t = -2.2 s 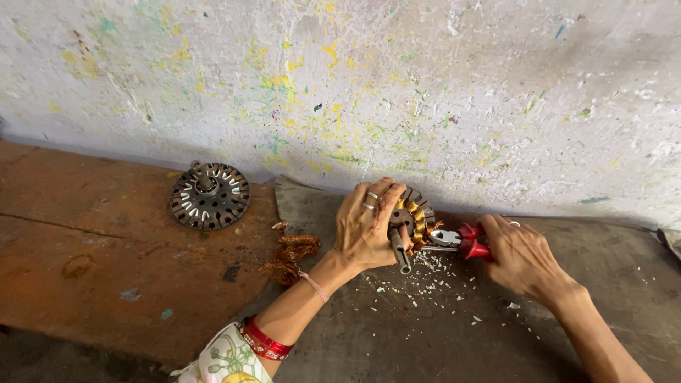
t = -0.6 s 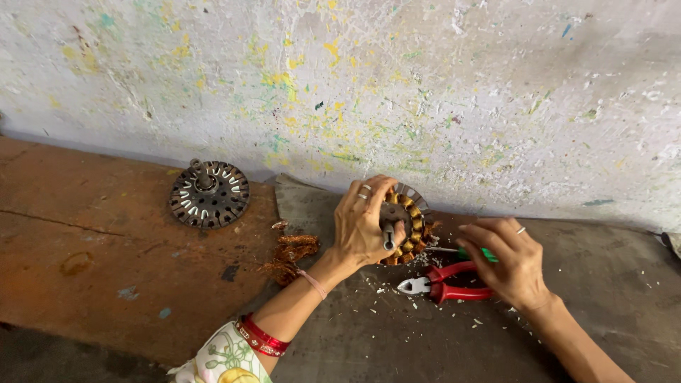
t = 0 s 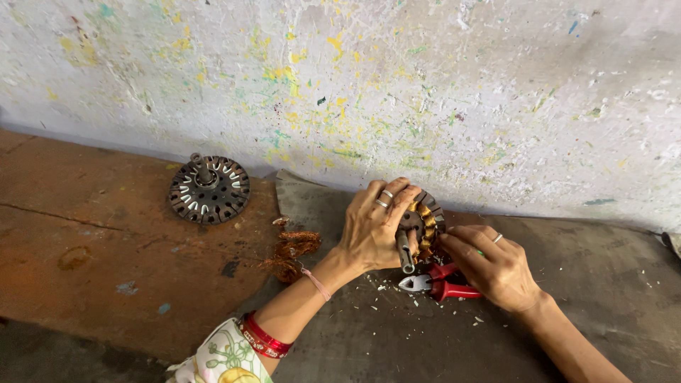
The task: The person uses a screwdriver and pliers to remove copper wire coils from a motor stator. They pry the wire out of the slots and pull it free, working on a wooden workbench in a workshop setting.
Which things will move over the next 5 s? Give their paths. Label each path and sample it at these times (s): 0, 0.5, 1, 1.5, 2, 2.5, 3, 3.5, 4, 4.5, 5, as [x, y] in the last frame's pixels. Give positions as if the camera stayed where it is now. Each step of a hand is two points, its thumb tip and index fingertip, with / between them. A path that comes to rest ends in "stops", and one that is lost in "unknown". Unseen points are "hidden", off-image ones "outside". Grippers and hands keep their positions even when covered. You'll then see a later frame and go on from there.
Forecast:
left hand: [410, 231]/[414, 189] [412, 233]/[417, 191] [416, 240]/[422, 194] [416, 238]/[420, 194] [414, 235]/[417, 191] [413, 234]/[416, 191] [409, 227]/[407, 184] [409, 220]/[401, 180] stops
right hand: [452, 254]/[446, 234] [446, 249]/[447, 238] [441, 260]/[454, 213] [445, 244]/[448, 223] [437, 252]/[445, 222] [442, 237]/[443, 226] [456, 241]/[457, 229] [436, 248]/[439, 233] [448, 246]/[441, 244] [456, 242]/[452, 228] [436, 250]/[441, 236]

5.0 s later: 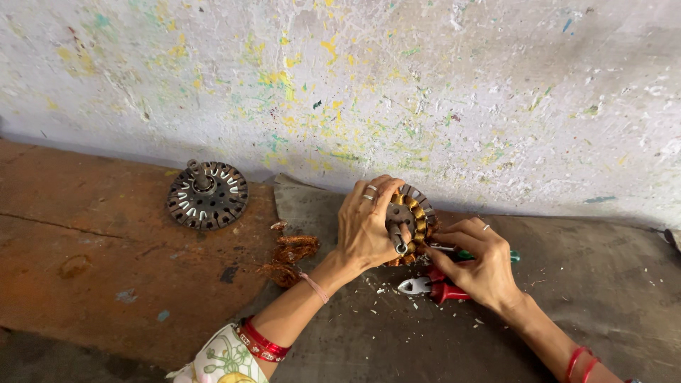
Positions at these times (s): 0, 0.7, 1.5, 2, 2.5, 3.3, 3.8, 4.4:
red-handled pliers: [439, 285] [439, 285] [440, 283] [444, 271] [472, 234] [470, 230] [468, 234] [471, 243]
left hand: [403, 223]/[397, 182] [403, 226]/[401, 184] [397, 218]/[391, 180] [395, 221]/[388, 178] [396, 218]/[386, 178] [410, 219]/[387, 171] [418, 229]/[408, 182] [409, 229]/[404, 184]
right hand: [435, 250]/[439, 236] [430, 244]/[435, 236] [449, 298]/[446, 252] [471, 289]/[448, 260] [471, 251]/[463, 238] [483, 243]/[482, 210] [487, 252]/[486, 217] [486, 259]/[482, 234]

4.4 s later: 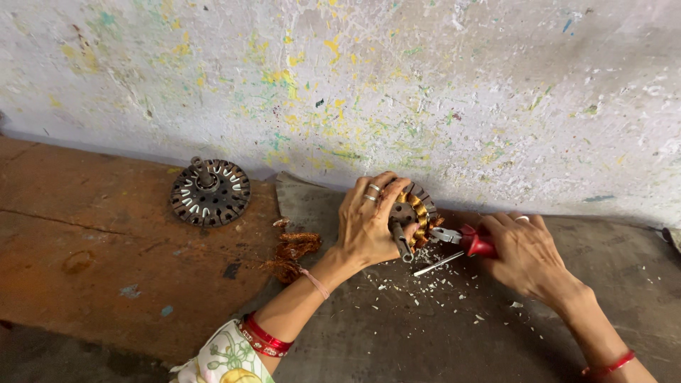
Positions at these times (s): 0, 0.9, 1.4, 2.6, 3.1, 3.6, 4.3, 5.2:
right hand: [486, 256]/[482, 231] [487, 258]/[477, 237] [477, 263]/[468, 235] [483, 254]/[475, 225] [490, 253]/[473, 222] [487, 253]/[480, 222] [493, 254]/[472, 221] [494, 256]/[465, 230]

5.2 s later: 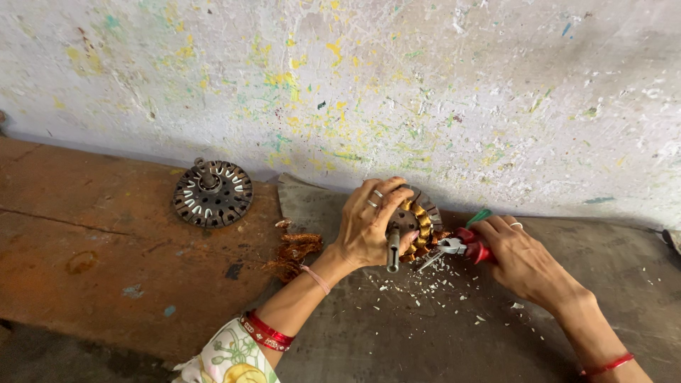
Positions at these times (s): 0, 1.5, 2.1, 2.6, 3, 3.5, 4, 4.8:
red-handled pliers: [472, 247] [473, 248] [471, 248] [474, 247] [474, 250] [476, 255] [475, 259] [491, 266]
right hand: [496, 256]/[466, 230] [494, 259]/[478, 226] [488, 253]/[485, 226] [494, 263]/[491, 221] [492, 262]/[493, 228] [493, 268]/[489, 242] [487, 268]/[488, 254] [503, 259]/[499, 239]

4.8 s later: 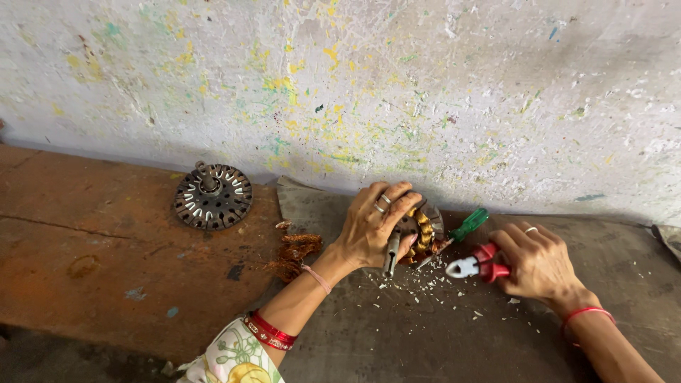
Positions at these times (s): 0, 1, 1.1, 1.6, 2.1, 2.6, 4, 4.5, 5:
motor stator with copper coils: [410, 229] [405, 219] stops
red-handled pliers: [486, 263] [471, 299] stops
left hand: [412, 236]/[416, 198] [412, 223]/[405, 181] stops
right hand: [498, 257]/[494, 238] [479, 260]/[470, 236] [478, 230]/[476, 219] [449, 227]/[436, 213] [448, 239]/[434, 220] [444, 242]/[434, 226] [439, 234]/[447, 209] [435, 232]/[440, 213] [437, 226]/[441, 205]

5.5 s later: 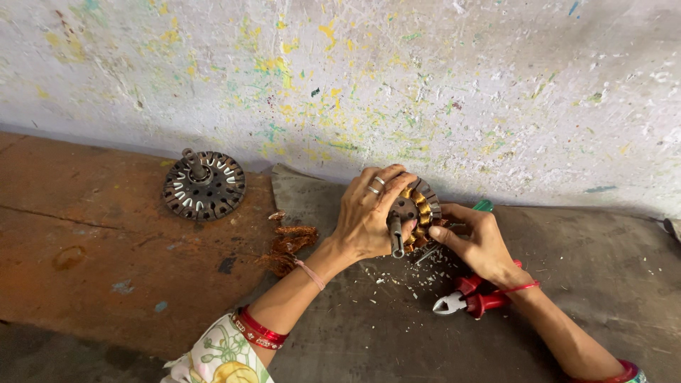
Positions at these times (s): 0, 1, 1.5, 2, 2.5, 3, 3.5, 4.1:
left hand: [411, 222]/[411, 176] [410, 219]/[405, 172] [411, 222]/[410, 174] [411, 217]/[403, 170] [410, 222]/[409, 174] [406, 211]/[396, 166] [405, 213]/[399, 168] [402, 207]/[388, 164]
right hand: [431, 231]/[429, 212] [446, 233]/[436, 215] [444, 225]/[442, 211] [435, 225]/[442, 210] [444, 214]/[449, 224] [433, 229]/[438, 217] [426, 231]/[436, 219] [437, 229]/[439, 214]

